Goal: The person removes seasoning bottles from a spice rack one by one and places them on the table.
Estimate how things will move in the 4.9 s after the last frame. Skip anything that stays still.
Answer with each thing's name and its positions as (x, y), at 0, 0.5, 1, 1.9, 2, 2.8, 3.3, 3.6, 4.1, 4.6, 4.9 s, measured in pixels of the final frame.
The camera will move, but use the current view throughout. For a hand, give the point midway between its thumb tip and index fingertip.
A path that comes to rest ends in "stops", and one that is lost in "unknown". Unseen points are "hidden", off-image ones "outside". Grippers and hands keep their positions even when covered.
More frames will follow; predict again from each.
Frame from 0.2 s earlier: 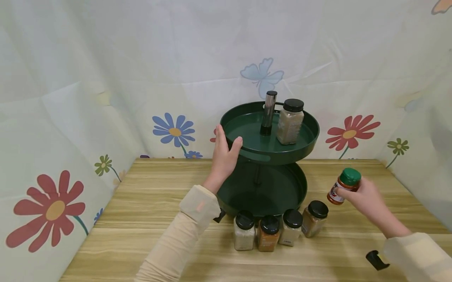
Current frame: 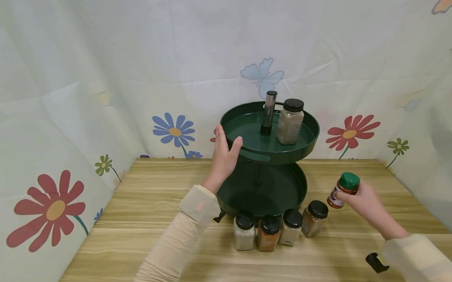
red spice bottle with green cap: (343, 191) (340, 200) (338, 208) (336, 214) stops
right hand: (338, 188) (334, 199) (332, 206) (330, 211) (330, 212) (328, 215) (332, 210) (334, 206) (333, 201) (334, 190) (336, 175)

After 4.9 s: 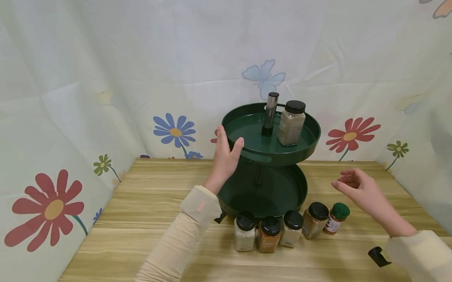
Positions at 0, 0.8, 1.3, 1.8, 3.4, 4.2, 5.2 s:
right hand: (337, 177) (328, 153) (322, 138) (313, 128) (296, 120) (291, 123) (294, 124)

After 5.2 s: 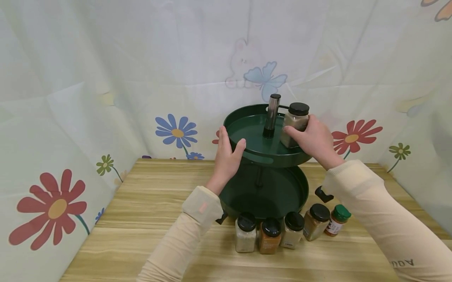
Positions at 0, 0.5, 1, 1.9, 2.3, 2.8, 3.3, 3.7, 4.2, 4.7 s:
large square jar of beige powder with black lid: (295, 126) (297, 123) (300, 121) (316, 114) (322, 114) (335, 119) (350, 129) (358, 141) (366, 154) (373, 167)
right hand: (295, 126) (298, 122) (301, 119) (316, 109) (322, 110) (332, 117) (344, 128) (353, 138) (362, 152) (370, 166)

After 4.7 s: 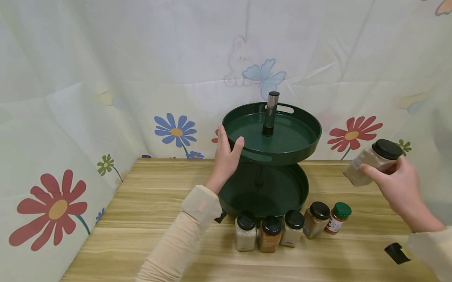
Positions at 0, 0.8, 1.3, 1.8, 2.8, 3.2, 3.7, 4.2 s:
large square jar of beige powder with black lid: (371, 164) (377, 178) (378, 187) (372, 194) (366, 205) (363, 210) (361, 213) hidden
right hand: (369, 163) (374, 176) (374, 185) (370, 194) (364, 202) (361, 205) (360, 209) unknown

